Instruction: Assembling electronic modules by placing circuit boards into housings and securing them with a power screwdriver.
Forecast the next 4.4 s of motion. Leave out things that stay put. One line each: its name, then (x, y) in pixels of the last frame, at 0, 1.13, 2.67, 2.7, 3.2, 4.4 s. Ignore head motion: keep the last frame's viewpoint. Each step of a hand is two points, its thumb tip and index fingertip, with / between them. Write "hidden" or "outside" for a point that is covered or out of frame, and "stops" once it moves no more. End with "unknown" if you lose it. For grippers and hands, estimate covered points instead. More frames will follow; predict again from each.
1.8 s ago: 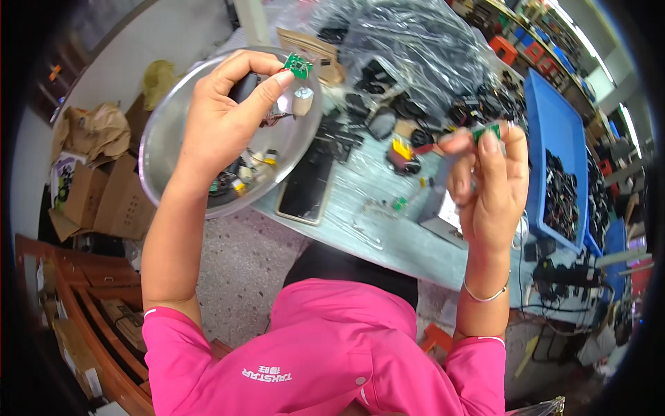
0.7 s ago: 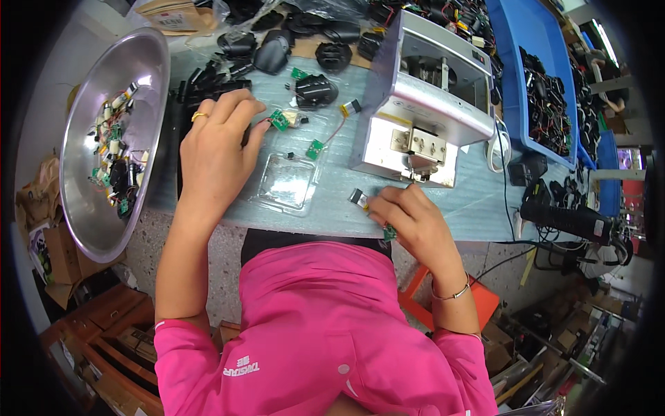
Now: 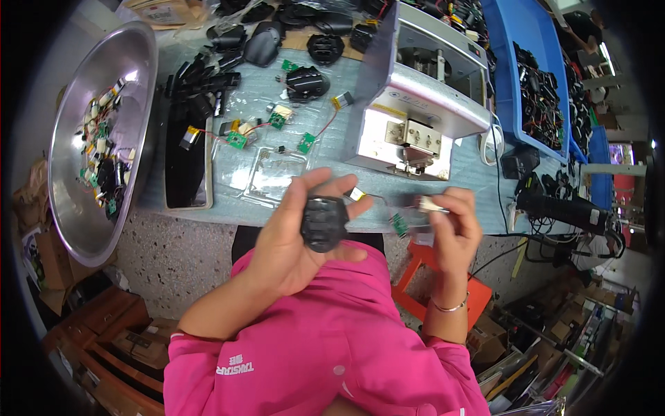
green circuit board with wired motor and battery: (400, 220) (366, 214) (355, 213) (354, 211) (367, 205) (421, 213)
round black plastic housing: (324, 223) (359, 202) (358, 208) (357, 207) (368, 208) (356, 198)
left hand: (291, 182)/(331, 172) (350, 212)/(360, 178) (354, 224)/(359, 190) (354, 222)/(359, 189) (369, 215)/(369, 190) (215, 102)/(211, 98)
right hand: (429, 216)/(434, 201) (380, 223)/(382, 209) (371, 223)/(371, 206) (370, 223)/(370, 207) (380, 229)/(398, 194) (417, 206)/(415, 199)

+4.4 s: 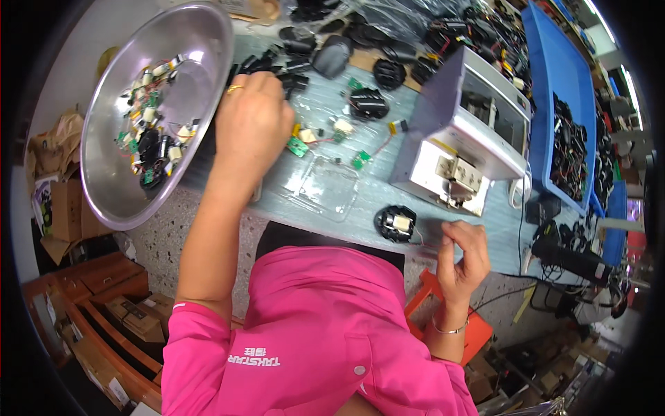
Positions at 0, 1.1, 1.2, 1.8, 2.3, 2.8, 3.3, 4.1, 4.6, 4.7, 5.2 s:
round black plastic housing: (396, 224) (396, 224) (396, 224) (396, 224) (396, 224) (399, 223) (395, 224) (403, 222) (412, 223) stops
small curved black plastic cover: hidden (308, 118) (334, 158) (402, 237) (399, 230) (397, 223) (393, 223) (402, 220) (411, 221) stops
black electric screwdriver: (572, 262) (572, 262) (572, 262) (572, 262) (572, 262) (572, 262) (572, 262) (572, 262) (575, 249) (571, 247) (561, 224)
left hand: (279, 102)/(276, 98) (295, 110)/(296, 118) (322, 147)/(321, 156) (381, 250)/(396, 227) (381, 289)/(395, 230) (381, 253)/(394, 194) (379, 246)/(396, 192) (383, 242)/(400, 220) (391, 240)/(413, 230) stops
right hand: (447, 236)/(448, 229) (374, 195)/(364, 166) (367, 194)/(355, 159) (399, 248)/(409, 220) (393, 296)/(388, 281) (401, 243)/(409, 228) (399, 240)/(402, 228) (570, 252)/(589, 272) (590, 264)/(606, 217) (584, 269)/(609, 196) (556, 217)/(587, 171)

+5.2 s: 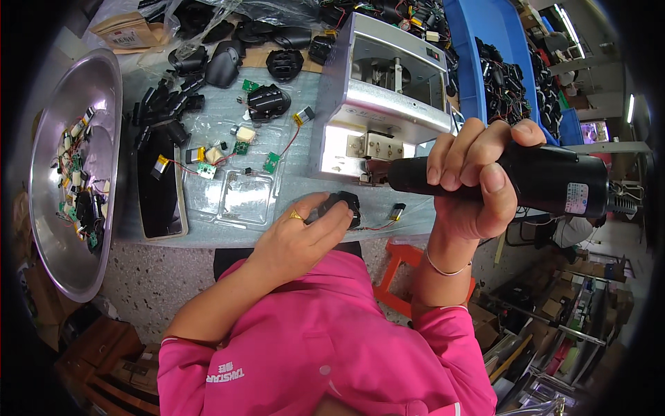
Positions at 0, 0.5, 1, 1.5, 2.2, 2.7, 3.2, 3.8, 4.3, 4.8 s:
black electric screwdriver: (504, 179) (502, 184) (497, 180) (501, 192) (495, 198) (484, 220) (472, 229) (455, 205) (447, 203) (444, 204)
left hand: (329, 232)/(347, 216) (328, 233)/(346, 218) (329, 232)/(347, 217) (344, 230)/(346, 207) (354, 221)/(347, 198) (350, 219)/(351, 209) (348, 231)/(349, 212) (334, 240)/(343, 219) stops
right hand: (494, 174)/(525, 113) (498, 178)/(528, 123) (479, 172)/(514, 119) (502, 191)/(537, 132) (508, 196)/(540, 139) (499, 232)/(531, 178) (465, 244)/(504, 176) (419, 200)/(459, 151) (405, 204)/(439, 152) (371, 198)/(395, 183)

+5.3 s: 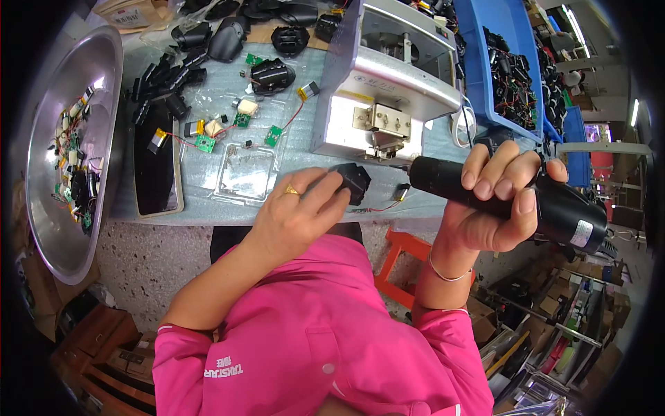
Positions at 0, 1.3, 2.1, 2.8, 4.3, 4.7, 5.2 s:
black electric screwdriver: (509, 198) (503, 180) (502, 184) (506, 193) (494, 217) (492, 220) (484, 206)
left hand: (327, 207)/(342, 195) (343, 208)/(348, 174) (342, 208)/(347, 174) (343, 208)/(348, 174) (345, 209)/(348, 199) (346, 213)/(347, 203) (344, 214)/(347, 181)
right hand: (529, 193)/(568, 152) (498, 159)/(544, 117) (487, 166)/(540, 126) (509, 184)/(553, 141) (492, 224)/(537, 160) (464, 236)/(515, 173) (442, 206)/(492, 152)

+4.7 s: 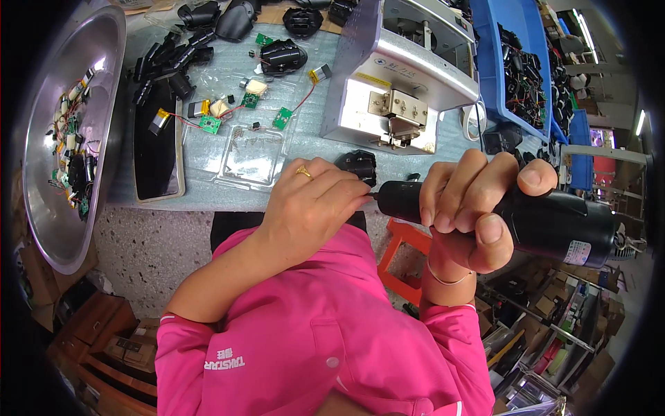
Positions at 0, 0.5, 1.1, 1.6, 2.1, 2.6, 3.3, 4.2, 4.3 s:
green circuit board with wired motor and battery: hidden hidden hidden hidden hidden (396, 193) (410, 188) (571, 80) (568, 76)
round black plastic housing: (357, 167) (357, 170) (357, 165) (358, 164) (359, 165) (359, 175) (380, 175) (563, 68) (561, 67)
small curved black plastic cover: (359, 167) (361, 170) hidden hidden hidden (361, 179) (379, 168) hidden hidden
black electric screwdriver: (497, 215) (488, 201) (473, 187) (472, 185) (466, 198) (525, 199) (545, 184) stops
left hand: (356, 201)/(358, 191) (353, 201)/(357, 167) (352, 197)/(356, 167) (352, 196)/(356, 167) (345, 197)/(357, 167) (357, 199)/(361, 172) (359, 180)/(368, 157) (367, 266)/(397, 230) (361, 271)/(393, 236)
right hand: (486, 229)/(537, 169) (463, 197)/(514, 146) (435, 183)/(479, 128) (425, 177)/(474, 130) (399, 187)/(441, 172) (531, 196)/(550, 161) (517, 212)/(548, 221) (561, 70)/(560, 69) (563, 69)/(561, 69)

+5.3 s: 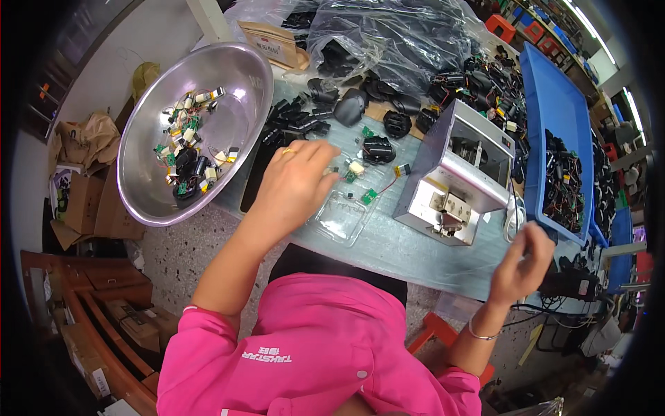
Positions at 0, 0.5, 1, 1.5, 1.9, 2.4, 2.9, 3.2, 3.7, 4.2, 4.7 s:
green circuit board with wired motor and battery: (317, 182) (317, 182) (317, 182) (317, 182) (317, 183) (327, 137) (330, 94) (327, 99) (332, 99) (317, 124) (347, 153)
green circuit board with white motor: (352, 174) (352, 174) (352, 174) hidden hidden hidden hidden hidden (335, 168) (324, 189) hidden
left hand: (333, 176)/(336, 153) (287, 135)/(286, 109) (201, 195)/(209, 172) (190, 179)/(193, 161) (300, 193)/(307, 172) (307, 136)/(315, 133) (303, 101)/(309, 96) (301, 105)/(306, 100) (302, 106)/(307, 101) (295, 124)/(304, 123) (324, 146)/(335, 151)
right hand: (522, 234)/(532, 223) (423, 265)/(421, 256) (392, 264)/(385, 251) (349, 193)/(342, 179) (336, 180)/(332, 175) (347, 161)/(349, 150) (332, 204)/(314, 187) (330, 206)/(313, 190) (339, 172)/(339, 160) (383, 170)/(365, 159) (351, 215)/(375, 179)

